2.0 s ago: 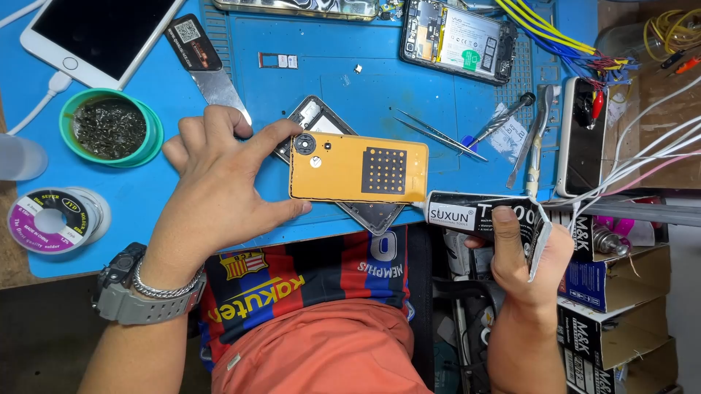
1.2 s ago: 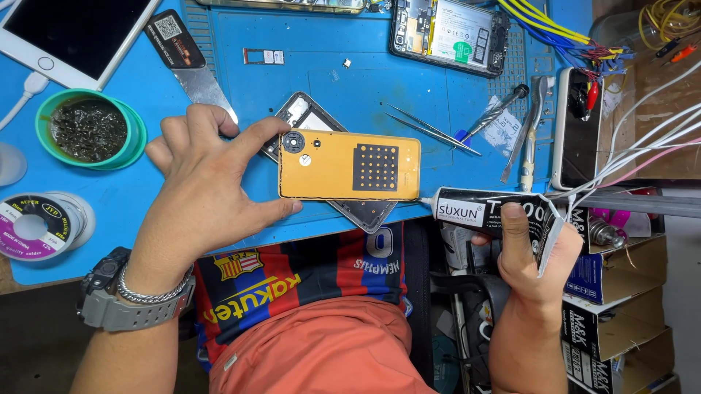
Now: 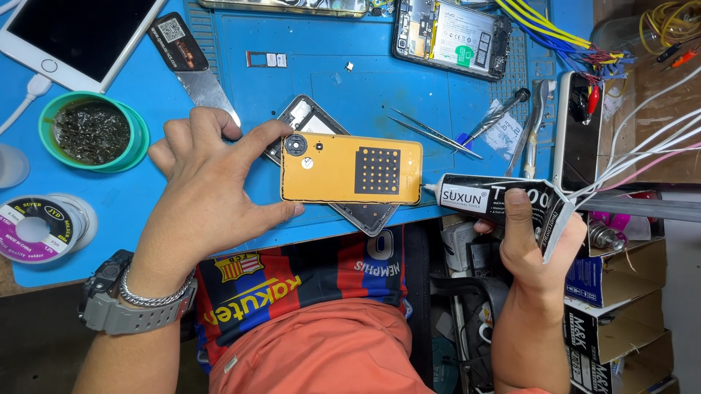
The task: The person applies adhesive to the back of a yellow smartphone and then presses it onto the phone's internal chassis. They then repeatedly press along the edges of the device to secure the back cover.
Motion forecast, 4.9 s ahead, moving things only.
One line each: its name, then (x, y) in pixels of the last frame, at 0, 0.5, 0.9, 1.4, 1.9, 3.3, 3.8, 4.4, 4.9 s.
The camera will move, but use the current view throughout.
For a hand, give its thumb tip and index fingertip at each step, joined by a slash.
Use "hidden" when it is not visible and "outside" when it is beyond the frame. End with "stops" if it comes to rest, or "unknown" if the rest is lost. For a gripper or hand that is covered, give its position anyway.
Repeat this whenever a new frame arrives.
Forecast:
yellow phone back cover: (352, 169) (351, 169) (350, 168) (349, 168) (346, 167) (336, 166) stops
black and white adhesive tube: (501, 204) (500, 189) (499, 178) (499, 165) (496, 159) (467, 149) (451, 145) (426, 142) (413, 138)
right hand: (513, 188)/(499, 213) (512, 173)/(502, 198) (512, 162)/(502, 184) (512, 149)/(497, 173) (510, 143)/(497, 169) (476, 131)/(463, 161) (458, 124)/(438, 157) (436, 121)/(421, 171) (425, 120)/(412, 165)

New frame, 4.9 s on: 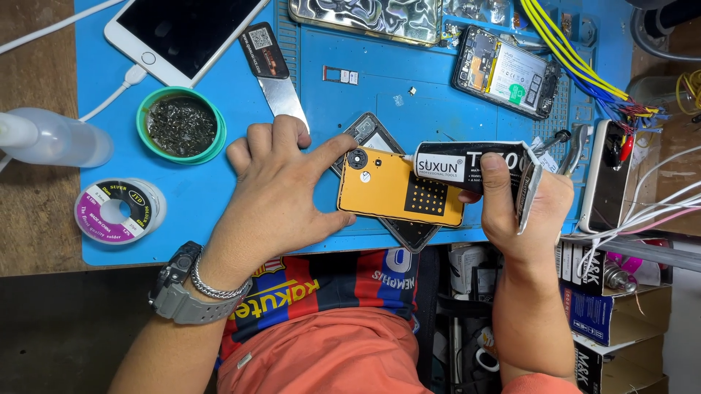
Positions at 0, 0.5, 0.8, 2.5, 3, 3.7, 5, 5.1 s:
yellow phone back cover: (400, 187) (400, 188) (400, 188) (407, 187) (412, 196) stops
black and white adhesive tube: (474, 169) (460, 165) (452, 162) (586, 208) (609, 284) (509, 281) (497, 292) (497, 293)
left hand: (355, 224)/(353, 147) (354, 225)/(352, 147) (353, 225)/(352, 146) (358, 224)/(346, 133) (273, 213)/(253, 171) (412, 313)/(407, 299) (414, 326)/(403, 306) (414, 323)/(402, 304)
right hand: (492, 154)/(467, 193) (480, 150)/(455, 189) (471, 148)/(448, 186) (596, 187)/(621, 163) (598, 258)/(558, 229) (488, 246)/(447, 231) (472, 254)/(431, 238) (472, 254)/(432, 238)

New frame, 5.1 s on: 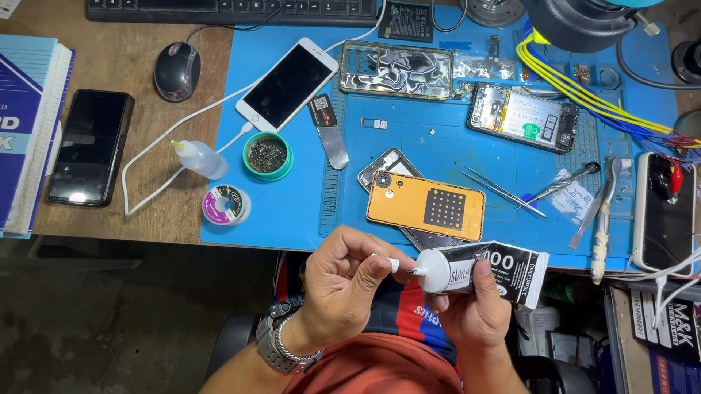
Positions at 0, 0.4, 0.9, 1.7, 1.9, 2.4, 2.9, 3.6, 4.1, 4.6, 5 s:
yellow phone back cover: (425, 206) (425, 206) (425, 206) (425, 206) (425, 206) (425, 206) (425, 206) (418, 205) (418, 214) (413, 308) (448, 280)
black and white adhesive tube: (481, 273) (494, 297) (492, 304) (493, 295) (520, 349) outside outside hidden hidden hidden hidden
small white tube cap: (387, 264) (382, 254) (380, 252) (390, 270) (388, 328) outside hidden hidden hidden hidden hidden
left hand: (386, 263)/(385, 257) (378, 251)/(378, 249) (380, 247)/(376, 252) (397, 269)/(401, 267) (372, 330)/(373, 336) (512, 286)/(573, 305) (491, 288)/(559, 298) (389, 246)/(416, 181) (378, 230)/(423, 177) (377, 273)/(422, 278) (354, 263)/(404, 217)
right hand: (486, 262)/(450, 249) (493, 290)/(456, 264) (485, 304)/(468, 281) (466, 291)/(418, 270) (460, 337)/(459, 348) outside (519, 386)/(533, 374) (485, 304)/(500, 330) (500, 278)/(485, 280) (454, 314)/(392, 297) (492, 317)/(434, 278)

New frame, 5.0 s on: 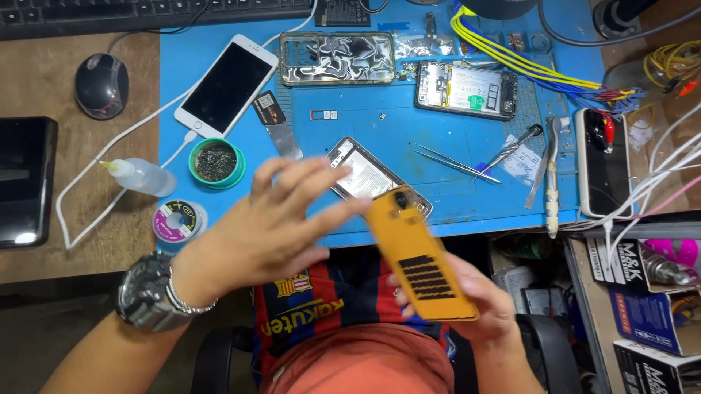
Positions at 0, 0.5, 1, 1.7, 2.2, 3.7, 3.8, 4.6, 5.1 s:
yellow phone back cover: (419, 257) (531, 278) (524, 272) (483, 264) (481, 266) (396, 208) (391, 207) (381, 209) (381, 209)
smartphone chassis: (370, 181) (378, 204) (387, 235) (387, 199) (383, 210) (373, 217) (373, 217) (376, 215) hidden
left hand: (325, 256)/(363, 203) (370, 223)/(393, 195) (395, 219)/(401, 188) (368, 205)/(346, 185) (332, 233)/(332, 206) (309, 274)/(307, 269) (317, 248)/(315, 228) (327, 227)/(324, 203) (329, 225)/(329, 205)
right hand: (463, 285)/(406, 258) (570, 315)/(514, 264) (564, 306)/(487, 267) (504, 304)/(463, 248) (504, 306)/(463, 249) (420, 248)/(414, 206) (413, 246)/(407, 204) (405, 244)/(397, 206) (402, 245)/(396, 206)

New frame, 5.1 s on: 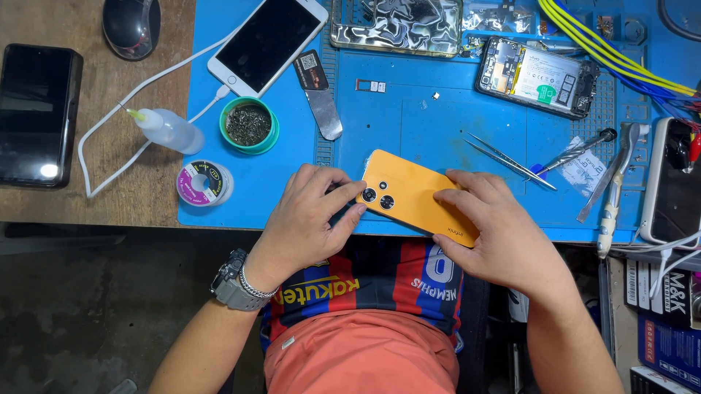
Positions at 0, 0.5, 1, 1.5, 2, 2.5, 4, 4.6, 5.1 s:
yellow phone back cover: (421, 198) (413, 193) (431, 199) (427, 227) (424, 245) (420, 266) (421, 283) (411, 263) hidden
smartphone chassis: hidden hidden hidden (424, 212) (433, 245) (422, 253) (414, 258) (414, 249) (448, 228)
left hand: (362, 207)/(364, 185) (385, 207)/(389, 176) (414, 231)/(413, 169) (414, 213)/(413, 198) (420, 254)/(418, 240) (377, 252)/(381, 241) (419, 268)/(428, 251) (391, 249)/(397, 237) (425, 293)/(436, 272)
right hand: (437, 239)/(437, 197) (429, 228)/(434, 204) (430, 226)/(454, 176) (452, 223)/(457, 215) (428, 250)/(465, 233) (478, 267)/(480, 227) (447, 287)/(431, 276) (474, 277)/(459, 260) (498, 242)/(483, 213)

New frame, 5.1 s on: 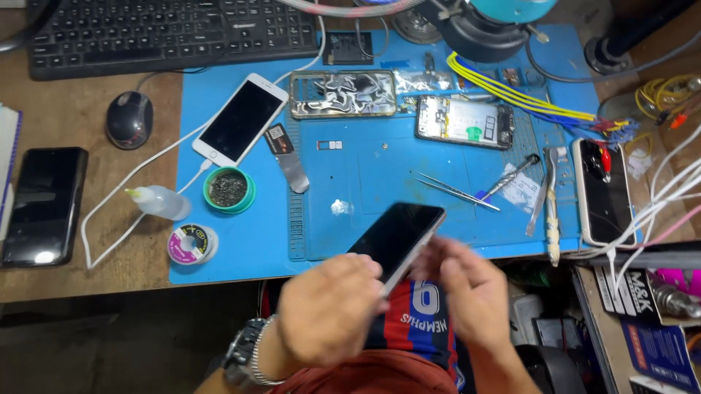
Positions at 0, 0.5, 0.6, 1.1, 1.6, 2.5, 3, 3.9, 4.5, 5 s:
smartphone chassis: (389, 250) (448, 256) (450, 262) (455, 278) (443, 295) (421, 303) (416, 319) (413, 309) (409, 308) (402, 309)
SIM card tray: (330, 144) (330, 144) (330, 144) (339, 146) (424, 264) (388, 253) hidden hidden hidden hidden
left hand: (377, 308)/(383, 288) (333, 162)/(347, 162) (329, 138)/(333, 137) (330, 146)/(328, 149) (419, 262)/(414, 267) (399, 263)/(393, 259) (374, 286)/(391, 257) (205, 267)/(209, 266) (204, 282)/(207, 279) (210, 274)/(207, 278)
right hand: (447, 260)/(434, 238) (458, 257)/(451, 238) (462, 262)/(453, 241) (466, 272)/(453, 255) (454, 291)/(438, 279) (427, 299)/(418, 283) (417, 312)/(403, 295) (410, 308)/(406, 290) (407, 306)/(404, 294) (401, 304)/(398, 299)

